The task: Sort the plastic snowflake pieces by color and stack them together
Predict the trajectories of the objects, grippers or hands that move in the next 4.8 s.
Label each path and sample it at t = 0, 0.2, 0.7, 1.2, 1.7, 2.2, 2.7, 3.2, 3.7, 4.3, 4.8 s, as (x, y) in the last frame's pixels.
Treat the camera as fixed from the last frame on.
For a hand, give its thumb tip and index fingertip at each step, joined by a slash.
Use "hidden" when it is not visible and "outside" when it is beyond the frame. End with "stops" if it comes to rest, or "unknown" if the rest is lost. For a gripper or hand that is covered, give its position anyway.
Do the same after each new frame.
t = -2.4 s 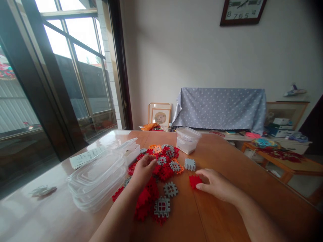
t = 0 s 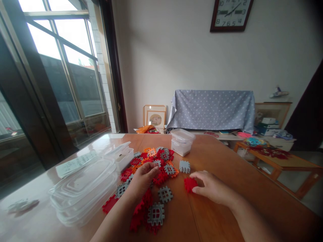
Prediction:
left hand: (161, 168)/(159, 170) (160, 168)/(159, 170) (139, 163)/(140, 163) (158, 185)/(163, 172) (156, 189)/(157, 190) (151, 173)/(155, 164) (142, 172)/(146, 164) (154, 180)/(157, 175) (157, 182)/(163, 176) (141, 168)/(145, 164) (153, 186)/(155, 179)
right hand: (194, 189)/(190, 180) (194, 189)/(190, 181) (190, 181)/(187, 174) (187, 181)/(183, 175) (188, 179)/(184, 175) (188, 179)/(184, 175) (190, 176)/(186, 174) (197, 170)/(193, 168) (196, 170)/(193, 169) (194, 172)/(191, 170) (190, 176)/(187, 175)

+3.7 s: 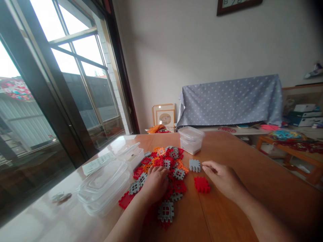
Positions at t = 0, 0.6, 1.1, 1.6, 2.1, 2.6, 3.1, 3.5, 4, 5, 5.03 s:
stack of red snowflake pieces: (202, 186) (202, 186) (202, 186) (202, 186) (202, 186) (202, 186) (202, 186) (202, 184) (201, 184) (214, 174) (214, 174)
left hand: (166, 180)/(172, 175) (149, 166)/(154, 163) (162, 184)/(164, 177) (163, 169)/(161, 178) (162, 173)/(160, 175) (158, 167)/(157, 163) (167, 174)/(166, 164) (164, 171)/(165, 166) (165, 172)/(166, 168) stops
right hand: (205, 168)/(202, 167) (203, 170)/(200, 169) (199, 174)/(196, 173) (197, 175)/(194, 174) (196, 175)/(194, 175) (196, 175)/(194, 176) (206, 170)/(200, 166) (206, 193)/(197, 174) (205, 193)/(195, 176) (214, 180)/(210, 166) (214, 180)/(211, 165)

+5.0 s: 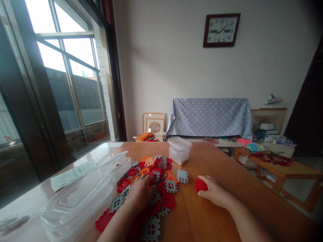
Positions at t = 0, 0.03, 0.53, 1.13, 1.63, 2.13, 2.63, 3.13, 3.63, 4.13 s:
left hand: (153, 186)/(155, 182) (153, 186)/(155, 182) (152, 185)/(153, 181) (153, 188)/(154, 181) (155, 190)/(153, 177) (152, 195)/(154, 182) unknown
right hand: (201, 192)/(198, 177) (201, 193)/(198, 177) (203, 193)/(199, 177) (202, 192)/(199, 177) (198, 185)/(198, 173) (182, 191)/(177, 187) (177, 202)/(174, 198) (177, 208)/(180, 214) (182, 197)/(177, 183) (175, 196)/(174, 185)

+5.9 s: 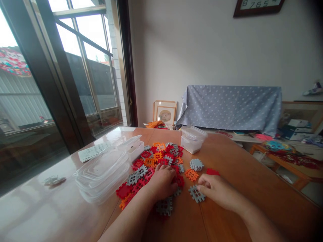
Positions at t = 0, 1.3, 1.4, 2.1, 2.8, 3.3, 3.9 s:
gray window snowflake piece: (197, 194) (191, 190) (191, 190) (192, 189) (192, 189) hidden hidden
gray window snowflake piece: hidden hidden hidden (181, 177) (188, 175) (192, 185) (191, 189)
left hand: (176, 186)/(174, 182) (165, 167)/(164, 162) (172, 175)/(170, 169) (183, 185)/(185, 171) (187, 175)/(184, 172) (183, 169)/(180, 168) (170, 167)/(170, 166)
right hand: (198, 189)/(200, 189) (192, 191)/(189, 186) (192, 192)/(190, 187) (191, 180)/(188, 172) (193, 179)/(190, 164) (195, 189)/(190, 176) (197, 182)/(193, 178)

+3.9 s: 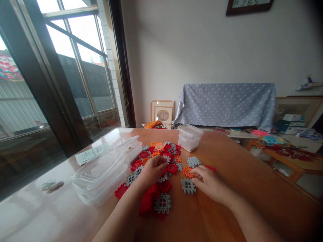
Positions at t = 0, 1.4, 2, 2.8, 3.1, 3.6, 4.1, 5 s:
gray window snowflake piece: (166, 160) (169, 162) (185, 171) (188, 185) (185, 186) (185, 186) (185, 186) hidden
gray window snowflake piece: (163, 203) (163, 203) (163, 203) (163, 203) (162, 203) (176, 180) (182, 170) (188, 184)
left hand: (167, 166)/(167, 165) (167, 160)/(164, 165) (182, 170)/(177, 172) (171, 168)/(169, 170) (171, 167)/(169, 169) (175, 166)/(172, 171) (179, 168)/(174, 170) (175, 176)/(176, 175)
right hand: (194, 180)/(191, 175) (191, 174)/(186, 172) (189, 180)/(185, 164) (189, 186)/(186, 175) (169, 217)/(162, 195) (183, 178)/(185, 189) (183, 177)/(185, 162) (193, 186)/(189, 175)

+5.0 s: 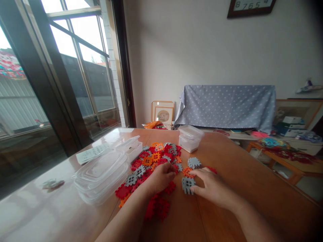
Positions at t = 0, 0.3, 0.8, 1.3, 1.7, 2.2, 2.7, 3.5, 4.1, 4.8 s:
left hand: (176, 176)/(177, 175) (186, 199)/(186, 177) (185, 196)/(186, 177) (185, 195)/(186, 179) (185, 195)/(186, 179) (177, 185)/(180, 173) (165, 175)/(162, 161) (157, 160)/(158, 154) (159, 161)/(159, 158) (155, 160)/(156, 159)
right hand: (194, 187)/(190, 176) (204, 190)/(202, 186) (204, 195)/(201, 192) (199, 197)/(200, 193) (199, 194)/(199, 191) (202, 192)/(201, 191) unknown

